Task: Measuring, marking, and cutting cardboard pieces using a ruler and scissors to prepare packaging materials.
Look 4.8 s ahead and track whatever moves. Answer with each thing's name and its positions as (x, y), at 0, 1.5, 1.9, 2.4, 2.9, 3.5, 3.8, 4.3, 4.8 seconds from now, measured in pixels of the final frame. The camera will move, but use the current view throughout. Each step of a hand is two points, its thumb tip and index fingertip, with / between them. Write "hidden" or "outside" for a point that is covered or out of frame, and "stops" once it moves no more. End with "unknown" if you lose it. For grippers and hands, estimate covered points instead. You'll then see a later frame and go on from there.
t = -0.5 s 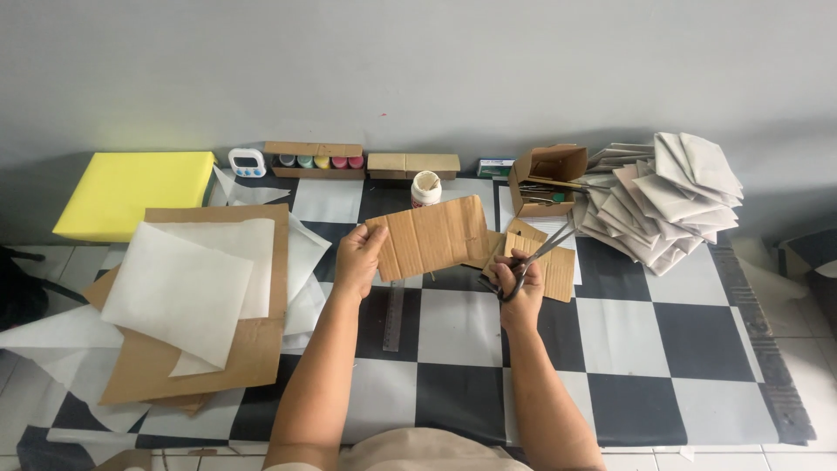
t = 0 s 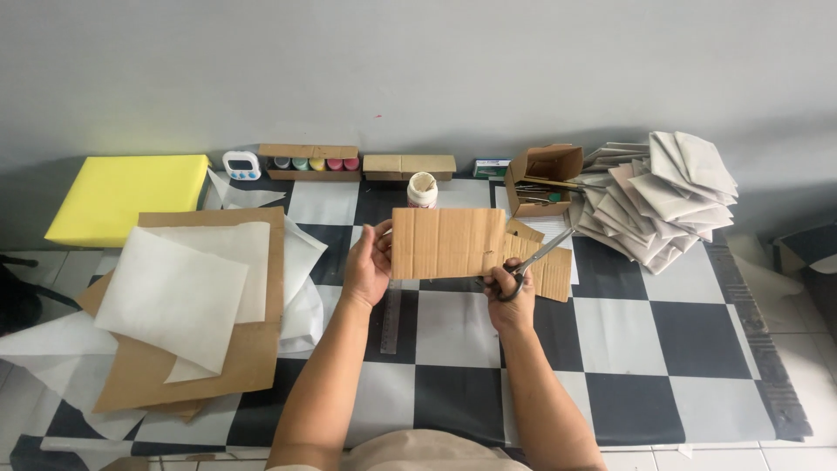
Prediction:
large rectangular corrugated cardboard piece: (447, 243) (424, 225) (423, 224) (425, 223) (430, 229) (435, 233) (433, 234) (438, 241) (440, 245)
black-handled scissors: (523, 267) (467, 281) (466, 280) (465, 278) (467, 278) (472, 276) (471, 275) (475, 279) (477, 281)
left hand: (366, 224)/(390, 224) (453, 246)/(448, 243) (451, 247)/(445, 242) (452, 248)/(445, 240) (458, 257)/(448, 246) (463, 262)/(453, 251) (458, 263)/(446, 249) (462, 275)/(449, 256) (464, 280)/(449, 258)
right hand: (493, 268)/(508, 262) (445, 298)/(452, 283) (447, 299)/(454, 287) (445, 296)/(455, 288) (447, 296)/(456, 286) (450, 294)/(459, 284) (449, 294)/(460, 285) (451, 294)/(462, 281) (452, 294)/(466, 290)

